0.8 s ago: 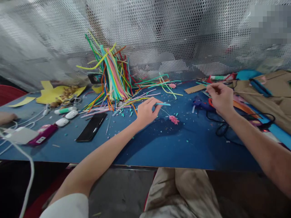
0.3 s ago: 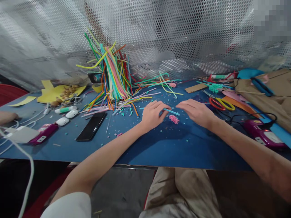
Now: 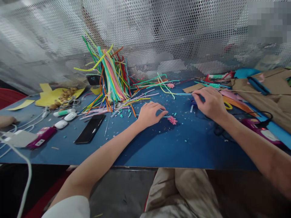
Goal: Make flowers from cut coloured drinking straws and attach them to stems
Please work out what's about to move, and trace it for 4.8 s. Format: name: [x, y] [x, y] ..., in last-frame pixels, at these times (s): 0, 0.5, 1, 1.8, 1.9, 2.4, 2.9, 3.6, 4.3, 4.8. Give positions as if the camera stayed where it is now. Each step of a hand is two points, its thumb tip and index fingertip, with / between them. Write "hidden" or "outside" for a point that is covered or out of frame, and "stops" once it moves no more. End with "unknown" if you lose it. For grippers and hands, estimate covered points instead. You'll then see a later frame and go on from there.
pink straw flower on wire stem: [172, 121] [177, 125] [175, 123] [171, 119] [172, 120] [172, 123] [164, 108] [172, 115] [173, 118] [173, 119]
light blue piece on wire stem: [183, 94] [173, 109] [191, 106] [179, 118] [178, 117] [176, 115] [185, 106] [176, 115] stops
long light blue pipe cleaner: hidden [144, 114] [154, 103] [167, 103] [165, 100] stops
left hand: [167, 112]/[165, 111] [174, 126]/[176, 121] [170, 120]/[174, 119] [170, 118]/[173, 120] [168, 115]/[171, 117] [171, 125]/[178, 121] [164, 105]/[167, 106] [174, 116]/[176, 113] [175, 118]/[176, 117] [175, 119]/[175, 118]
right hand: [195, 97]/[191, 95] [180, 109]/[178, 108] [194, 103]/[187, 101] [176, 112]/[170, 113] [177, 115]/[171, 113] [181, 115]/[175, 114] [187, 101]/[184, 98] [178, 110]/[179, 109] [178, 110]/[178, 111] [179, 108]/[176, 109]

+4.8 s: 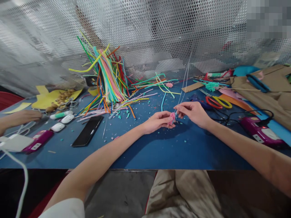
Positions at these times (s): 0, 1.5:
pink straw flower on wire stem: [171, 120] [164, 108]
light blue piece on wire stem: [176, 114] [184, 119]
left hand: [174, 119]/[174, 118] [163, 111]/[162, 112]
right hand: [178, 108]/[175, 110] [181, 108]/[184, 90]

